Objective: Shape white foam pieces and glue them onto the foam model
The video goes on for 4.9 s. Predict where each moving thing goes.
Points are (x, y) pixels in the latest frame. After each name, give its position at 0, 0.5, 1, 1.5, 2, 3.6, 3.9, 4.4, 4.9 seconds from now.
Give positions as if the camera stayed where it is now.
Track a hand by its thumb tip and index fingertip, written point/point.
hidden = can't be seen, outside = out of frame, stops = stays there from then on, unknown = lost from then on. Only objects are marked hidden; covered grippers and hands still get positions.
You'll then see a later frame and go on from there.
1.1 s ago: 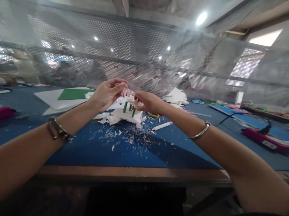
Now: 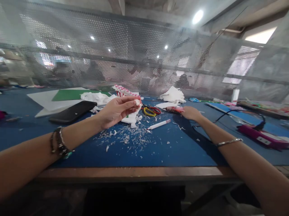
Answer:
pink hot glue gun: (178, 110) (174, 94) (166, 91) (165, 91) (165, 90) (186, 113) (190, 114) stops
small white foam piece: (138, 103) (136, 101) (137, 99) (138, 102) (138, 102) (139, 108) (141, 116) (141, 125) (141, 125)
left hand: (137, 102)/(140, 99) (135, 101)/(135, 98) (136, 101)/(135, 98) (138, 102)/(138, 100) (138, 102)/(138, 101) (140, 110)/(140, 107) (142, 118)/(143, 117) (141, 128)/(145, 127) (141, 129)/(146, 126)
right hand: (179, 110)/(182, 114) (173, 101)/(177, 103) (168, 104)/(169, 94) (168, 104)/(168, 94) (170, 103)/(170, 94) (184, 110)/(193, 115) (178, 103)/(175, 103) (143, 127)/(139, 128) (141, 128)/(139, 131)

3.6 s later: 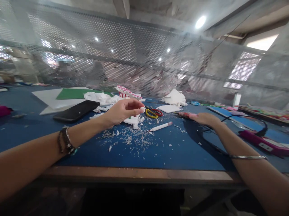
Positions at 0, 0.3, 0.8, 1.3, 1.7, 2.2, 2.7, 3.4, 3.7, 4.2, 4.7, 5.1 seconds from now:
white foam model with green pillars: (134, 119) (134, 119) (134, 119) (134, 119) (134, 119) (130, 111) (135, 113) (138, 118) stops
small white foam piece: (143, 109) (144, 118) (144, 126) (144, 127) (146, 123) (146, 115) hidden hidden hidden hidden hidden hidden
left hand: (144, 112)/(144, 109) (145, 120)/(146, 119) (145, 129)/(148, 129) (144, 131)/(148, 128) (138, 111)/(141, 110) (129, 110)/(133, 100) (135, 107)/(137, 103) (137, 112)/(139, 108) stops
right hand: (186, 113)/(195, 119) (181, 106)/(177, 106) (146, 129)/(141, 130) (144, 130)/(142, 133) (148, 126)/(146, 126) (147, 116)/(146, 116) (146, 116)/(146, 116) (144, 122)/(147, 125) (144, 121)/(145, 125) (145, 122)/(146, 125) (148, 122)/(143, 121) (148, 120)/(146, 121)

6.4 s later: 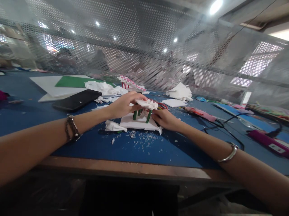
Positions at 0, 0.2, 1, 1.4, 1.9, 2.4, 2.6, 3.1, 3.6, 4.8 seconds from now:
white foam model with green pillars: (143, 112) (143, 112) (143, 113) (143, 112) (143, 113) (143, 113) (143, 113) (143, 113) (143, 112) (140, 105)
left hand: (143, 105)/(146, 102) (143, 106)/(146, 102) (143, 106)/(145, 102) (143, 106)/(145, 102) (144, 107)/(146, 102) (144, 106)/(146, 102) (143, 106)/(146, 102) (143, 106)/(145, 102) (143, 106)/(144, 102) (136, 100)/(136, 94)
right hand: (152, 116)/(150, 120) (152, 116)/(150, 119) (153, 116)/(147, 116) (153, 115)/(149, 115) (153, 117)/(149, 117) (154, 117)/(149, 118) (152, 117)/(148, 118) (152, 117)/(148, 117) (152, 116)/(149, 114) (170, 104)/(169, 110)

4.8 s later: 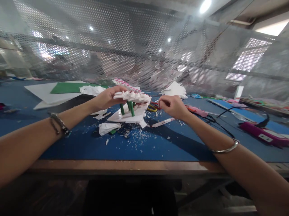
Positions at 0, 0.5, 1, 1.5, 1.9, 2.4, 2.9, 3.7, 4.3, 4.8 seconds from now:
white foam model with green pillars: (132, 106) (136, 110) (137, 114) (137, 115) (137, 115) (137, 116) (136, 116) (140, 108) (139, 103) (139, 106)
left hand: (127, 101)/(128, 96) (133, 105)/(133, 101) (135, 110)/(137, 97) (135, 112)/(138, 102) (136, 112)/(138, 104) stops
right hand: (161, 103)/(160, 108) (155, 112)/(151, 101) (147, 121)/(144, 107) (145, 121)/(145, 114) (146, 121)/(145, 113) (147, 120)/(145, 113) (147, 122)/(146, 115) (155, 111)/(152, 103) (163, 107)/(157, 94) (159, 111)/(154, 95)

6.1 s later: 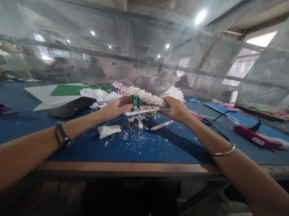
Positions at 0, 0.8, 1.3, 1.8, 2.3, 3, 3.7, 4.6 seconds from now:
white foam model with green pillars: (143, 102) (143, 102) (142, 102) (141, 104) (132, 107) (129, 106) (122, 104) (123, 105)
left hand: (133, 106)/(136, 100) (134, 109)/(131, 98) (134, 110)/(131, 101) (134, 112)/(131, 102) (132, 107)/(130, 99) (125, 101)/(123, 99) (126, 106)/(128, 103) (126, 107)/(126, 104)
right hand: (158, 110)/(160, 105) (161, 110)/(157, 103) (160, 109)/(157, 102) (159, 109)/(156, 102) (160, 107)/(157, 96) (164, 105)/(158, 107) (161, 108)/(157, 109) (158, 111)/(148, 106)

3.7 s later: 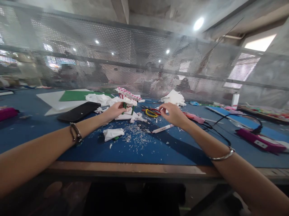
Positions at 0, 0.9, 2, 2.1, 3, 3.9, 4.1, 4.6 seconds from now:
white foam model with green pillars: (125, 109) (126, 109) (131, 103) (133, 98) (139, 87) (134, 76) (131, 69) (135, 84)
small white tissue scrap: hidden hidden hidden hidden (150, 107) (121, 110) (124, 112) (130, 120)
left hand: (129, 110)/(130, 107) (129, 111)/(129, 108) (130, 105)/(127, 108) (132, 100)/(129, 103) (136, 89)/(136, 90) (131, 77)/(129, 79) (130, 73)/(128, 74) (136, 87)/(132, 88)
right hand: (161, 111)/(158, 113) (159, 115)/(149, 110) (162, 110)/(158, 107) (164, 108)/(161, 106) (154, 101)/(149, 99) (131, 116)/(126, 119) (135, 113)/(132, 115) (131, 120)/(130, 121)

